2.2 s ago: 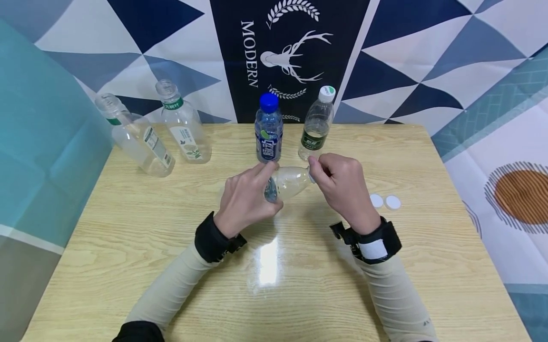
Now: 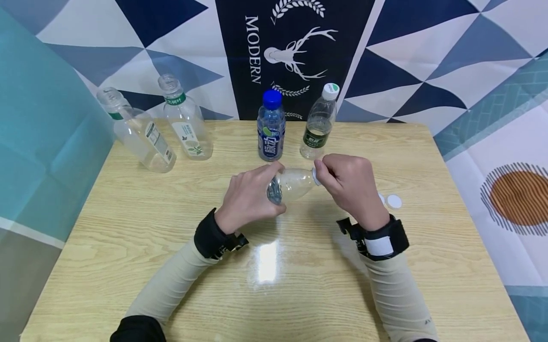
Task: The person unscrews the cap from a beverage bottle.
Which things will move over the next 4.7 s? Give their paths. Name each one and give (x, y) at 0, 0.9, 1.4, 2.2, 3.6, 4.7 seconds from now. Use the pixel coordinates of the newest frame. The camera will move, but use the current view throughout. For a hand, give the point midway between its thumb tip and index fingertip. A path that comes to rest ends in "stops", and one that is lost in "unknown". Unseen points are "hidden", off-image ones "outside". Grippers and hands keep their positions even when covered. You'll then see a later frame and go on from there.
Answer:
white bottle cap with green logo: (316, 176) (315, 171) (317, 168) (315, 166) (314, 161) (379, 178)
left hand: (293, 191) (288, 185) (292, 188) (289, 182) stops
right hand: (333, 173) (333, 170) (327, 168) (330, 161) (328, 158) (386, 177)

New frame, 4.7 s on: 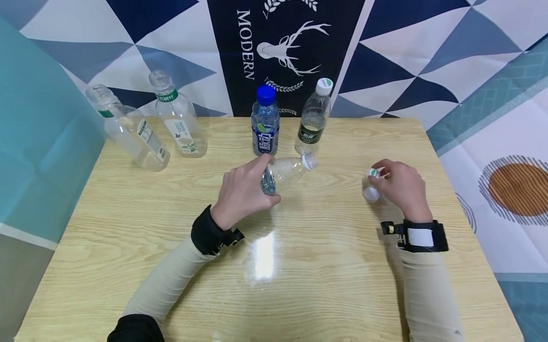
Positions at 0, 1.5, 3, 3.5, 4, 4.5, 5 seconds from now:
clear water bottle with green label: (269, 178) (260, 166) (223, 117) stops
left hand: (285, 180) (276, 166) (234, 112) (232, 114) (239, 124) (265, 139) (275, 114)
right hand: (381, 173) (322, 156) (320, 162) stops

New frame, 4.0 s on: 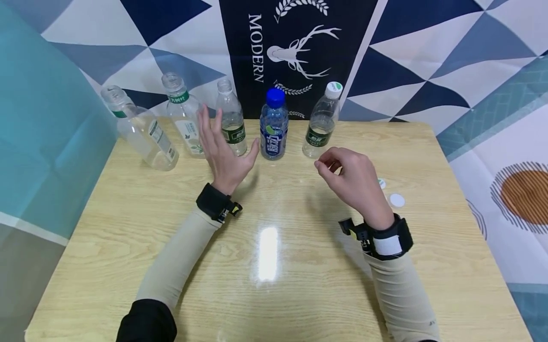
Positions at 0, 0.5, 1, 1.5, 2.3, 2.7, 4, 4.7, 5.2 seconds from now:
blue-labeled drink bottle: (274, 126) (274, 126) (274, 126) (278, 124) (281, 145) (284, 178) (283, 187) (282, 182) (280, 182)
blue bottle cap: (276, 96) (276, 96) (276, 96) (280, 95) (303, 117) (322, 158) (325, 174) (324, 168) (322, 169)
left hand: (248, 126) (274, 141) (284, 116) (289, 110) (300, 141) (307, 174) (311, 184) (308, 181) (305, 179)
right hand: (327, 164) (328, 164) (330, 164) (333, 163) (329, 157) (327, 154) (341, 172) (342, 165) (337, 168)

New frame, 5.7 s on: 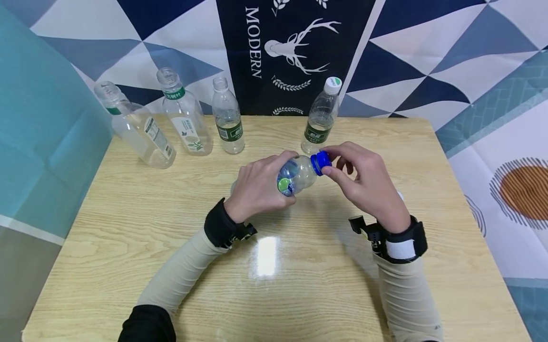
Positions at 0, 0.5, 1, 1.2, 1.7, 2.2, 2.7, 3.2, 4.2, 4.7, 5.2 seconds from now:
blue-labeled drink bottle: (281, 179) (280, 178) (279, 178) (279, 177) (279, 177) (280, 177) (280, 176) (281, 176) (280, 174) (278, 165) (264, 148)
blue bottle cap: (322, 162) (320, 163) (320, 161) (321, 159) (321, 159) (322, 161) (346, 157) (401, 173) (399, 181) stops
right hand: (331, 161) (333, 157) (331, 158) (331, 159) (330, 155) (332, 160) (356, 159) (407, 172) (401, 169) (353, 153) (345, 162)

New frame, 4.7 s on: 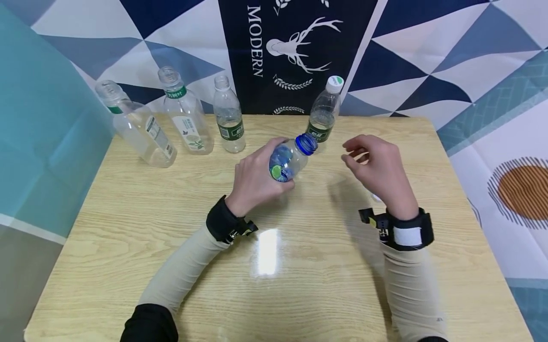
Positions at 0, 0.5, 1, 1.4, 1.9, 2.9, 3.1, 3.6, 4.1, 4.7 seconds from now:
blue-labeled drink bottle: (280, 164) (266, 148) (278, 113) stops
clear water bottle with green label: (321, 117) (321, 117) (321, 117) (321, 117) (321, 117) (321, 117) (321, 117) (323, 115) (327, 125) (304, 152)
white bottle cap with green logo: (335, 84) (335, 84) (335, 84) (335, 84) (335, 84) (335, 84) (335, 84) (335, 83) (350, 91) (342, 129)
left hand: (300, 162) (284, 137) (292, 104) (292, 104) (290, 108) (335, 122) (336, 113) (339, 106) (346, 123) (324, 157)
right hand: (354, 153) (346, 162) (351, 162) (352, 161) (351, 161) (358, 159) (359, 160) (359, 161) (365, 158) (365, 153)

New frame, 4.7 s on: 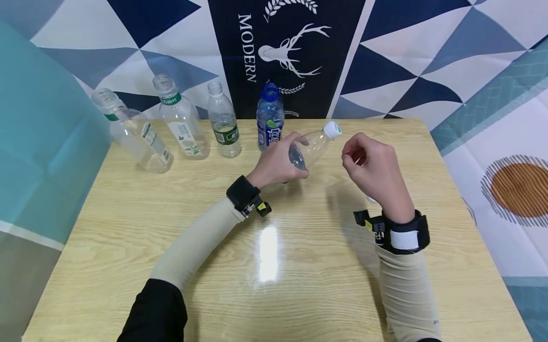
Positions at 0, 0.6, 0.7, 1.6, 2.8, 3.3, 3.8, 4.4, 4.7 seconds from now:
clear water bottle with green label: (297, 154) (276, 178) (276, 178) (269, 179) stops
white bottle cap with green logo: (332, 130) (318, 160) (319, 162) (321, 170) (323, 170) (320, 167) (319, 167) (317, 165) (315, 164)
left hand: (317, 158) (294, 180) (293, 181) (282, 174) (285, 176) (285, 175) (292, 182) (283, 173) (289, 179)
right hand: (356, 154) (340, 152) (336, 155) (338, 168) (342, 166) (338, 165) (337, 166) (336, 165) (330, 161)

